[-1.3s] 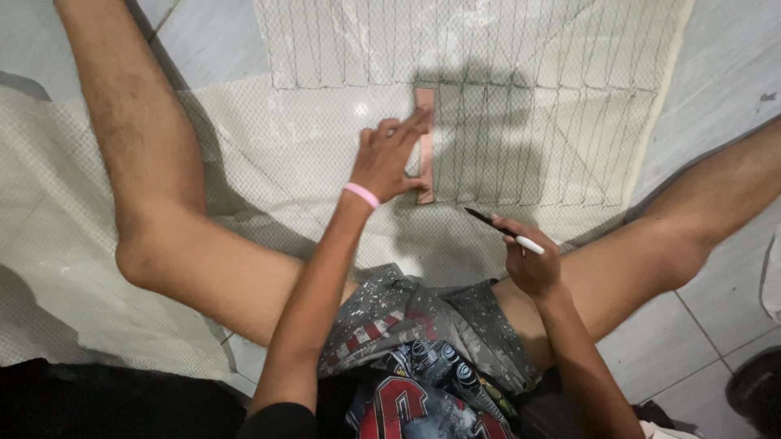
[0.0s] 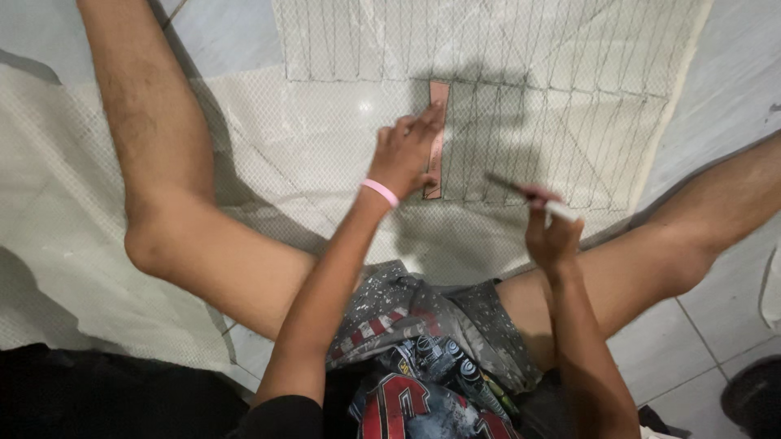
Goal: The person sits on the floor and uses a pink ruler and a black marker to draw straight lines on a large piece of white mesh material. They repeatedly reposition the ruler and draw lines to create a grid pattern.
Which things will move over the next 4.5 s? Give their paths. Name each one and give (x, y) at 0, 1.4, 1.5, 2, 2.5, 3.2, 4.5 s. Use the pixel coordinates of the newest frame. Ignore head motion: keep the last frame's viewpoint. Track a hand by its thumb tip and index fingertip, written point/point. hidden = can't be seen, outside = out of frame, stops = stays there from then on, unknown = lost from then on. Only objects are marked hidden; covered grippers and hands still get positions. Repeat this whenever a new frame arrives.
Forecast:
pink ruler: (437, 139) (445, 130) (445, 125) (444, 139) (443, 140) (422, 140) (425, 142)
black marker with white end: (532, 195) (463, 76) (473, 79) (462, 187) (461, 220) (499, 222) (506, 212)
left hand: (430, 178)/(440, 122) (469, 150)/(462, 134) (465, 151)/(459, 136) (429, 174)/(442, 115) (434, 181)/(445, 116) (417, 189)/(418, 142) (415, 183)/(419, 137)
right hand: (534, 193)/(526, 184) (466, 81)/(457, 70) (476, 86)/(468, 73) (465, 183)/(459, 176) (465, 224)/(455, 212) (504, 222)/(496, 212) (509, 208)/(505, 198)

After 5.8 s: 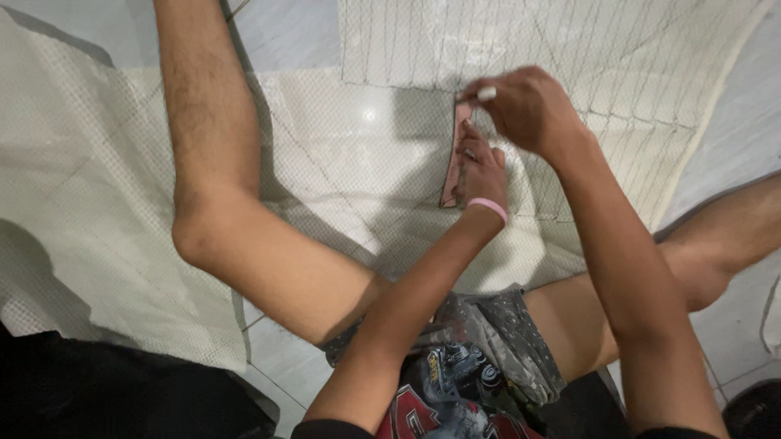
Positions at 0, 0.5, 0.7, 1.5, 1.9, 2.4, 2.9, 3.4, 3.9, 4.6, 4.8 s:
pink ruler: (456, 151) (457, 135) (457, 146) (456, 148) (440, 151) (428, 148) (433, 150) stops
black marker with white end: (477, 96) (508, 98) (503, 109) (462, 228) (497, 232) (498, 229) (498, 229) (499, 229) (503, 229) (505, 227) (510, 222)
left hand: (473, 169)/(475, 144) (468, 153)/(458, 130) (442, 176)/(454, 136) (445, 188)/(458, 125) (433, 189)/(444, 129) (423, 196)/(434, 134) (425, 199)/(440, 137) (425, 201)/(442, 135) (426, 202)/(443, 134) (428, 199)/(441, 132) (427, 197)/(436, 131)
right hand: (482, 104)/(470, 102) (509, 105)/(501, 96) (507, 116)/(497, 103) (471, 237)/(456, 222) (499, 236)/(489, 222) (500, 231)/(493, 218) (501, 230)/(496, 217) (501, 230)/(496, 217) (504, 230)/(500, 217) (506, 227)/(502, 215) (512, 221)/(509, 210)

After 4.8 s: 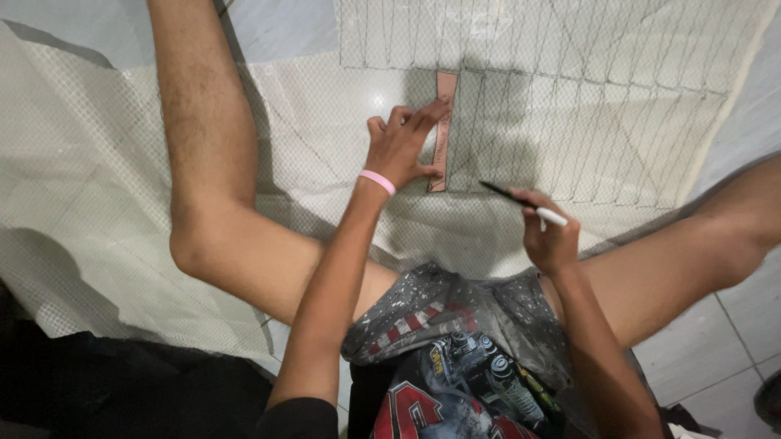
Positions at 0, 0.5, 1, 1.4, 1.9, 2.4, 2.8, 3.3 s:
pink ruler: (442, 132) (446, 121) (451, 122) (448, 129) (451, 115) (445, 134) stops
black marker with white end: (524, 202) (436, 171) (440, 170) (460, 60) (489, 69) (497, 94) (495, 96) (463, 177)
left hand: (436, 181)/(443, 111) (523, 144)/(482, 107) (517, 140)/(493, 104) (469, 157)/(477, 107) (452, 138)/(456, 110) (440, 177)/(449, 107) (437, 183)/(445, 113) (438, 185)/(446, 113)
right hand: (526, 201)/(522, 190) (451, 148)/(452, 118) (462, 160)/(456, 135) (464, 64)/(452, 66) (488, 75)/(479, 64) (498, 103)/(487, 87) (497, 104)/(487, 85) (472, 169)/(457, 153)

